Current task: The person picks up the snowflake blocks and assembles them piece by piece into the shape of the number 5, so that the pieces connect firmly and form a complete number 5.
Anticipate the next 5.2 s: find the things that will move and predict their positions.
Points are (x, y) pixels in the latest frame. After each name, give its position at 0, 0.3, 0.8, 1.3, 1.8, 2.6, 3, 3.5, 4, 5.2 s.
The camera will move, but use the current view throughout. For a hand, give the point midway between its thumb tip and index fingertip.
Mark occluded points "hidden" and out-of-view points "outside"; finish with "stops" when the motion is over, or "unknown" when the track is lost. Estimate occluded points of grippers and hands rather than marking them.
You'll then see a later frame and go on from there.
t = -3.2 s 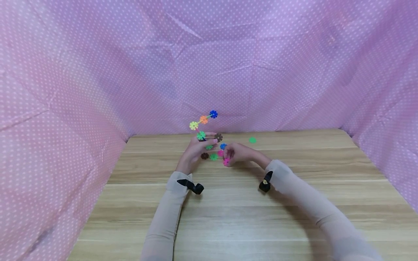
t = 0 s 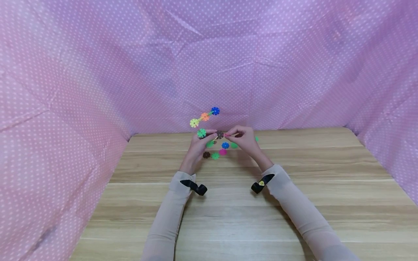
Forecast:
multicolored snowflake block assembly: (202, 133) (201, 133) (202, 133) (202, 132) (206, 138) (214, 166) (215, 166) (212, 164) (211, 162) (213, 165)
pink snowflake block: (227, 135) (227, 134) (226, 135) hidden hidden hidden hidden (227, 147) stops
left hand: (215, 133) (214, 132) (216, 132) (215, 132) (218, 141) (202, 140) (224, 156) (221, 151) stops
right hand: (225, 136) (225, 135) (224, 137) (223, 134) (225, 141) (228, 156) (227, 155) (239, 136) (255, 135) (253, 142)

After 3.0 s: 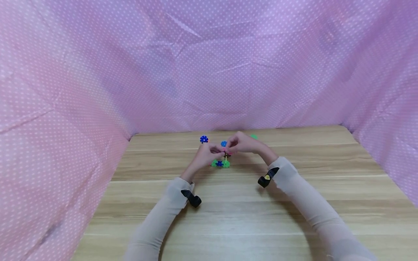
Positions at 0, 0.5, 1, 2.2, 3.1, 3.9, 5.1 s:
green snowflake block: (253, 136) (253, 136) (253, 136) (252, 139) (234, 137) (232, 140) (229, 142)
right hand: (226, 152) (238, 135) (253, 134) (251, 140) (235, 137) (232, 139) (229, 141)

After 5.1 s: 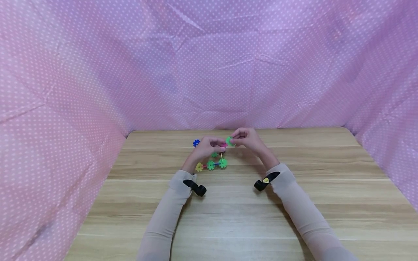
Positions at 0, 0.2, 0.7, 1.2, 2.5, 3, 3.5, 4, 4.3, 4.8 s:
right hand: (229, 140) (229, 141) (230, 142) (230, 142) (233, 137) (233, 143) (233, 145) (237, 148) (236, 144) (231, 139)

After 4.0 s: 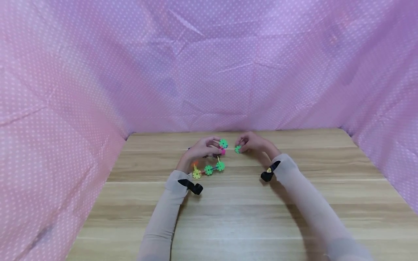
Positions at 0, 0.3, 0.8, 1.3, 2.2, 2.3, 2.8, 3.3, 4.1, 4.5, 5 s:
green snowflake block: (223, 144) (223, 143) (222, 142) (222, 142) (221, 144) (221, 144) (222, 143) (221, 142) (216, 140) stops
green snowflake block: (238, 149) (236, 146) (231, 141) (228, 141) (227, 143) (227, 143) (226, 143) (227, 142) (221, 142) (220, 141) hidden
right hand: (237, 150) (236, 146) (231, 142) (229, 142) (228, 143) (228, 143) (226, 144) (226, 142) (229, 143) (224, 150) (220, 152)

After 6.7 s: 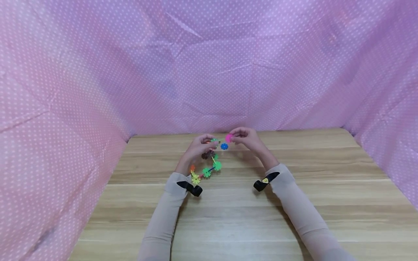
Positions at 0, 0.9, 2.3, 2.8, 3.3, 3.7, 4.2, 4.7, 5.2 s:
multicolored snowflake block assembly: (207, 172) (206, 173) (200, 169) (199, 171) (200, 173) (199, 172) stops
green snowflake block: (214, 141) (215, 142) (214, 141) (212, 141) (209, 143) stops
pink snowflake block: (229, 138) (227, 139) (225, 141) (224, 140) (220, 137) (215, 136) stops
right hand: (230, 137) (227, 138) (226, 140) (224, 139) (223, 142) (221, 149) (217, 156) (212, 155) (215, 157)

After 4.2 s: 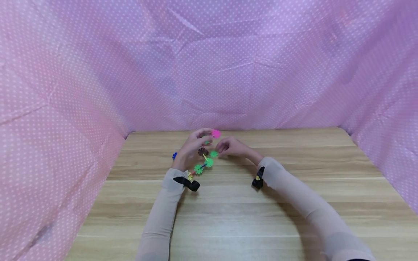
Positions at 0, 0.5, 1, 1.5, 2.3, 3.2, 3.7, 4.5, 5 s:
green snowflake block: (214, 154) (213, 153) (216, 154) (221, 154) (224, 138) (222, 135) (220, 137) stops
right hand: (217, 154) (212, 153) (215, 155) (220, 153) (224, 138) (223, 136) (221, 138) stops

